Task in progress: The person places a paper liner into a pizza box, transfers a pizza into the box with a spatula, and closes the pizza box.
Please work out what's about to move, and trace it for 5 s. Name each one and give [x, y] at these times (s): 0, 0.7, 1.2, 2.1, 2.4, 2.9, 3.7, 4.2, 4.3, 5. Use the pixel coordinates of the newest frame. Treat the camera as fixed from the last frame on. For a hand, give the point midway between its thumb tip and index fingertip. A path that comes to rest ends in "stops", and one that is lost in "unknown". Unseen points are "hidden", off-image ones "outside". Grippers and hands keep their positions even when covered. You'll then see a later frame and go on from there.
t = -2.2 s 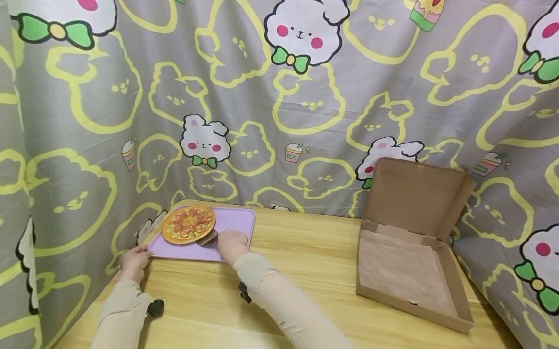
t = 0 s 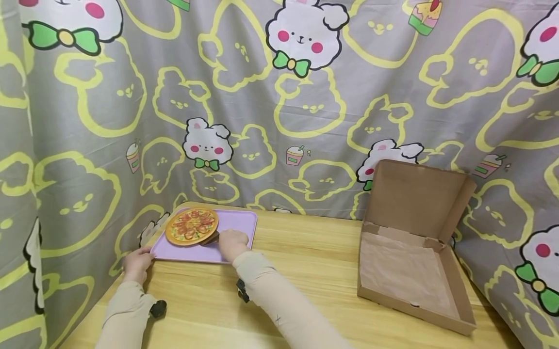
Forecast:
round toy pizza: [192, 227] [194, 227] [198, 227] [204, 225] [212, 222] [218, 220] [245, 218] [270, 217] [275, 218] [307, 223]
metal spatula with wooden handle: [211, 238] [214, 239] [219, 240] [231, 240] [239, 239] [248, 239] [275, 239] [300, 241] [305, 242] [336, 251]
left hand: [149, 253] [150, 254] [150, 253] [149, 253] [149, 252] [146, 251] [148, 230] [168, 220] [174, 218] [212, 212]
right hand: [224, 244] [226, 249] [231, 251] [245, 253] [253, 253] [264, 254] [292, 258] [319, 262] [324, 263] [358, 274]

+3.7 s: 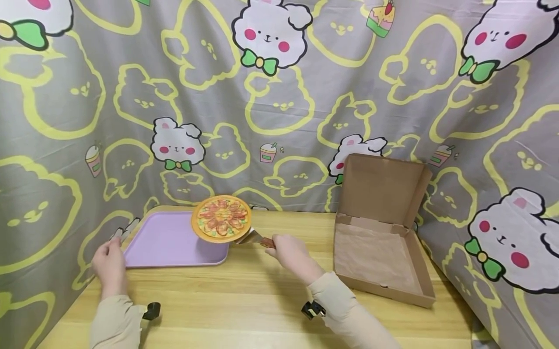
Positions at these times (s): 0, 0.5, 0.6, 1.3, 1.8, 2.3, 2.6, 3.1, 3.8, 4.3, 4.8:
round toy pizza: [221, 218] [246, 215] [251, 215] [283, 218] [309, 221] [334, 225] [344, 227] [360, 229] [377, 232] stops
metal spatula with wooden handle: [252, 236] [277, 235] [281, 236] [311, 243] [336, 248] [361, 255] [372, 258] [387, 263] [403, 267] stops
left hand: [116, 238] [138, 225] [144, 223] [185, 214] [209, 214] [233, 217] [250, 219] [280, 224] [314, 240] [333, 255] [336, 258]
right hand: [270, 253] [295, 255] [300, 255] [332, 263] [358, 272] [385, 282] [397, 288] [412, 293] [423, 294] stops

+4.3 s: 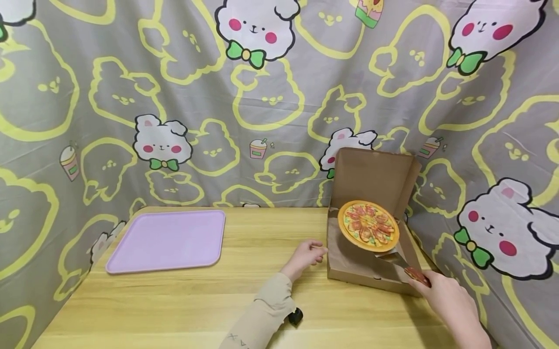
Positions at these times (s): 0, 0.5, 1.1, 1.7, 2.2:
round toy pizza: [369, 226] [367, 229] [365, 239] stops

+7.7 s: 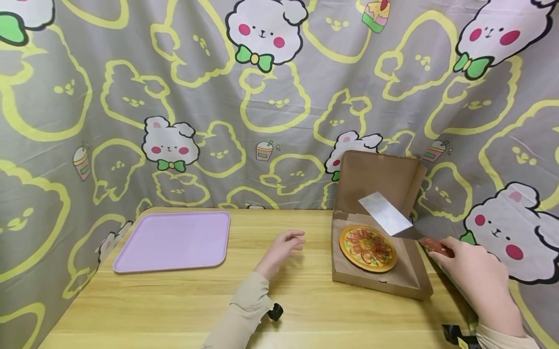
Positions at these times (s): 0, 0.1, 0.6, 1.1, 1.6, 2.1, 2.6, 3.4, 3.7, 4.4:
metal spatula with wooden handle: [398, 223] [397, 223] [386, 223] [370, 226] [351, 226] [334, 228] [317, 228] [282, 231] [267, 234] [245, 237]
left hand: [305, 238] [301, 236] [281, 233] [260, 232] [231, 229] [206, 227] [175, 224] [118, 242] [112, 248] [111, 256]
right hand: [438, 251] [436, 251] [421, 253] [403, 252] [383, 252] [367, 252] [348, 249] [309, 250] [296, 253] [272, 254]

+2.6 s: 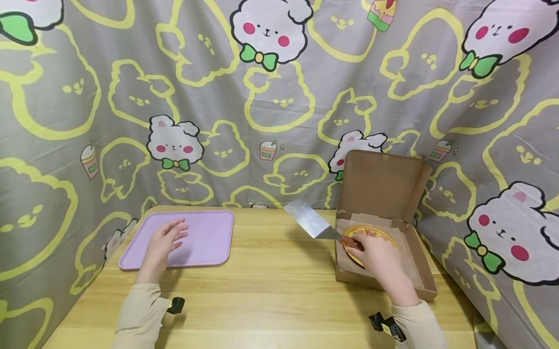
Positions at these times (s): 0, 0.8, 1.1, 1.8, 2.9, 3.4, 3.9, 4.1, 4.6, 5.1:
metal spatula with wooden handle: [321, 227] [286, 230] [271, 232] [249, 236] [216, 242] [213, 241] [210, 239] [209, 238] [203, 238] [202, 238]
left hand: [180, 222] [124, 240] [118, 245] [117, 253] unknown
right hand: [352, 249] [313, 249] [300, 252] [276, 253] [243, 256] [235, 257] [224, 258] [218, 259] [202, 267] [198, 263]

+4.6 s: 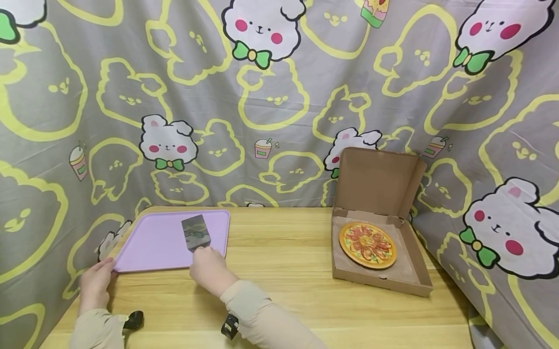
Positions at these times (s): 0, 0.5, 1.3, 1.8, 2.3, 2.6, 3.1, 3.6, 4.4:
left hand: [109, 260] [108, 259] [115, 235] [125, 221] [168, 205] [196, 201] [238, 194] [273, 187] [319, 173]
right hand: [197, 268] [193, 264] [221, 246] [248, 235] [282, 227] [303, 222] [335, 217] [369, 209] [423, 182]

